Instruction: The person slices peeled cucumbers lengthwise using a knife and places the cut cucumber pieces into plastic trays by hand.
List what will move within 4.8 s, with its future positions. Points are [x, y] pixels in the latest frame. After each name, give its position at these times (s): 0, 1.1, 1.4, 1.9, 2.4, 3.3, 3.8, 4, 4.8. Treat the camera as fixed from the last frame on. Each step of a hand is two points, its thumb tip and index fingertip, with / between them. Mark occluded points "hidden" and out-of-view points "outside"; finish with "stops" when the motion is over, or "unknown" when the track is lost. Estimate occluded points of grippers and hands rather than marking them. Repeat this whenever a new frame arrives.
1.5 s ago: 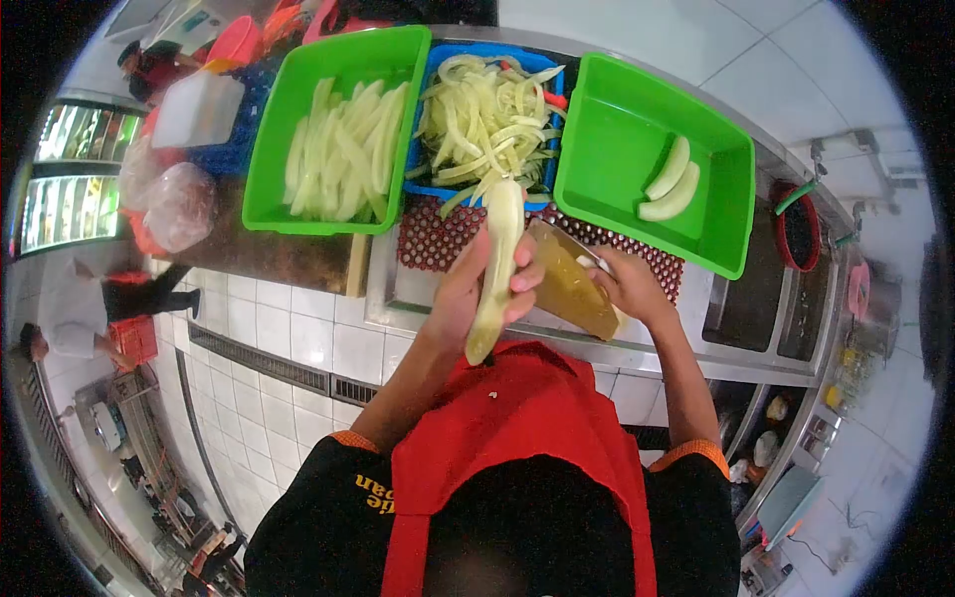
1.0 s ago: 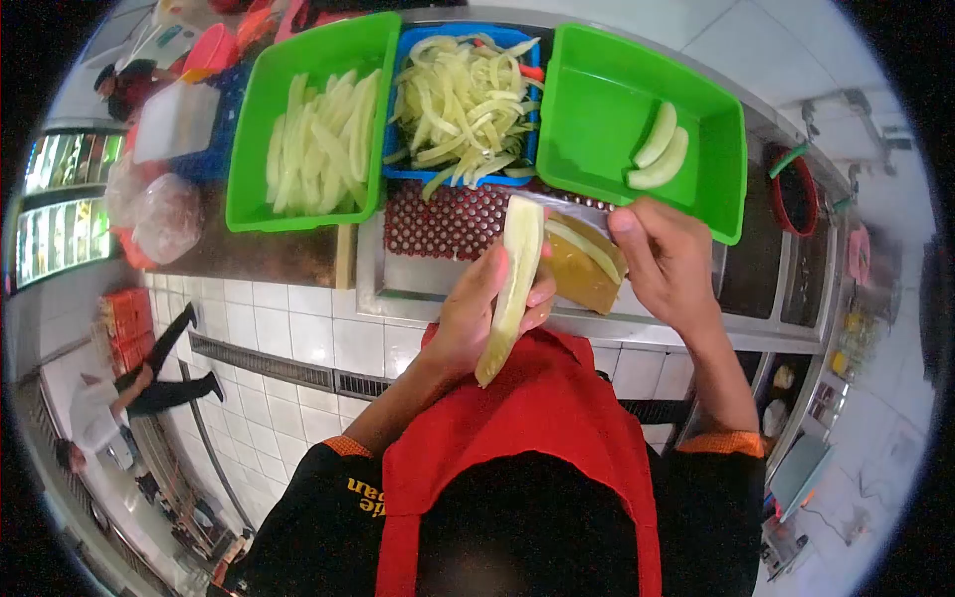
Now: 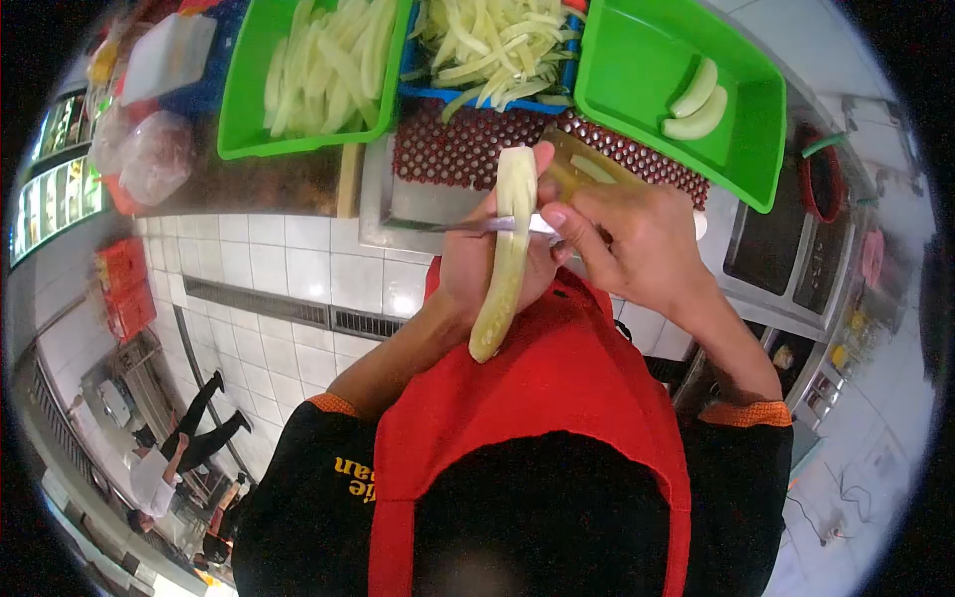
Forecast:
white-handled kitchen knife: [525, 224] [497, 136] outside [514, 27] outside [534, 10] [682, 91] [728, 156] [742, 204]
long peeled cucumber slice: [509, 254] [482, 92] outside outside [449, 8] outside hidden hidden hidden
long peeled cucumber slice: [594, 170] [594, 170] [594, 170] [594, 170] [594, 170] [594, 170] [594, 170] [643, 204] [653, 248]
left hand: [498, 185]/[547, 154] [451, 15]/outside outside outside outside/[451, 3] outside [417, 28]/[406, 10] [607, 191]/[625, 173] [674, 210]/[692, 200]
right hand: [556, 230]/[587, 234] [509, 122]/[542, 138] [519, 1]/[531, 38] [477, 2]/[486, 5] outside [543, 33]/[545, 30] [685, 90]/[671, 92] [730, 161]/[712, 160] [753, 233]/[735, 239]

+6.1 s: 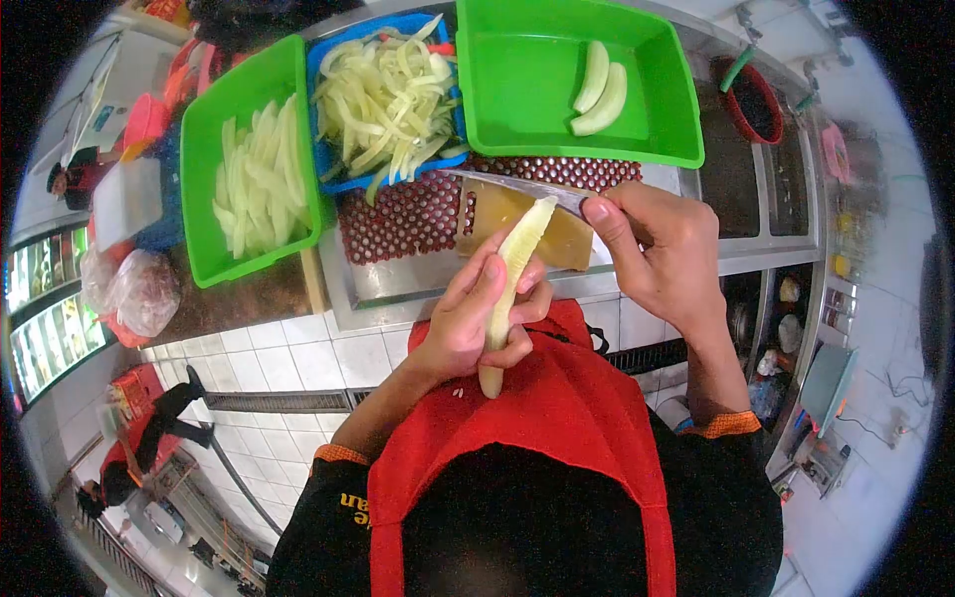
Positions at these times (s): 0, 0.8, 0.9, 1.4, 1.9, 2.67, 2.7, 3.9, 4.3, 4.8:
white-handled kitchen knife: [567, 199] [410, 84] [399, 103] [425, 69] [459, 156] [469, 271] [468, 278] [480, 321] [399, 157] [365, 38]
long peeled cucumber slice: [504, 287] [299, 108] [292, 99] [322, 169] [374, 253] [412, 311] [412, 312] [366, 265] [305, 108] [314, 85]
left hand: [493, 252]/[534, 212] [333, 109]/[326, 114] [316, 100]/[309, 103] [311, 119]/[343, 101] [378, 196]/[391, 203] [414, 260]/[435, 241] [414, 259]/[434, 240] [379, 180]/[422, 182] [294, 69]/[320, 65] [299, 63]/[327, 45]
right hand: [594, 209]/[606, 218] [411, 112]/[420, 103] [413, 128]/[413, 117] [419, 60]/[440, 77] [445, 143]/[503, 157] [453, 270]/[485, 273] [453, 275]/[485, 277] [437, 313]/[462, 315] [341, 147]/[396, 158] [312, 61]/[344, 49]

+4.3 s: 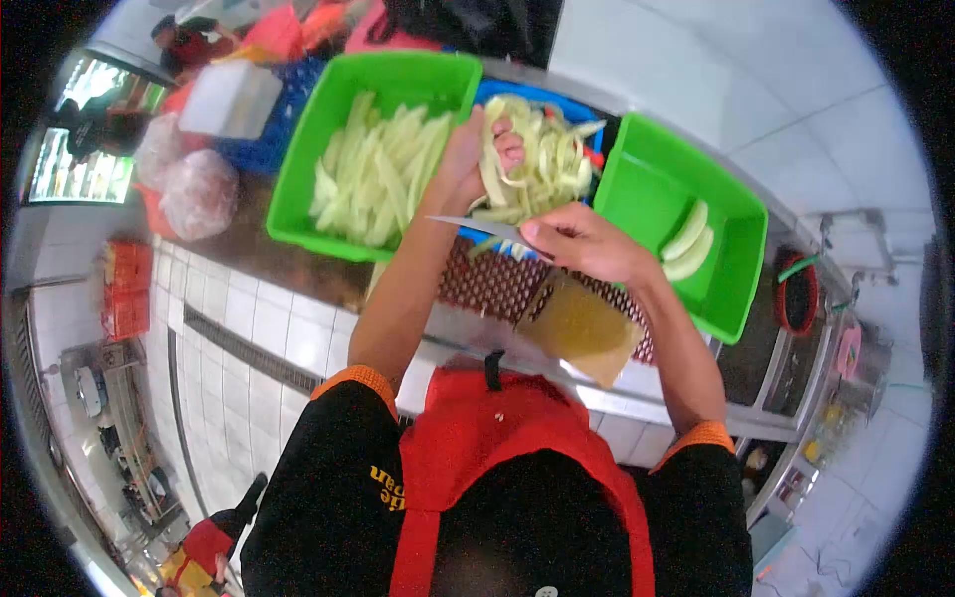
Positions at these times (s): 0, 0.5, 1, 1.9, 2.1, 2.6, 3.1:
white-handled kitchen knife: [522, 234] [539, 107] [551, 177] [419, 205] [466, 244] [574, 335] [593, 332]
long peeled cucumber slice: [489, 158] [507, 150] [495, 139] hidden hidden hidden hidden
left hand: [480, 103]/[507, 117] [486, 100]/[518, 101] [462, 91]/[489, 92] [299, 293]/[321, 277] [286, 378]/[292, 365] [355, 360]/[356, 359] [375, 352]/[377, 350]
right hand: [522, 227]/[552, 260] [510, 116]/[536, 120] [522, 158]/[537, 164] [397, 238]/[424, 219] [444, 273]/[468, 259] [580, 355]/[586, 341] [667, 221]/[702, 220]

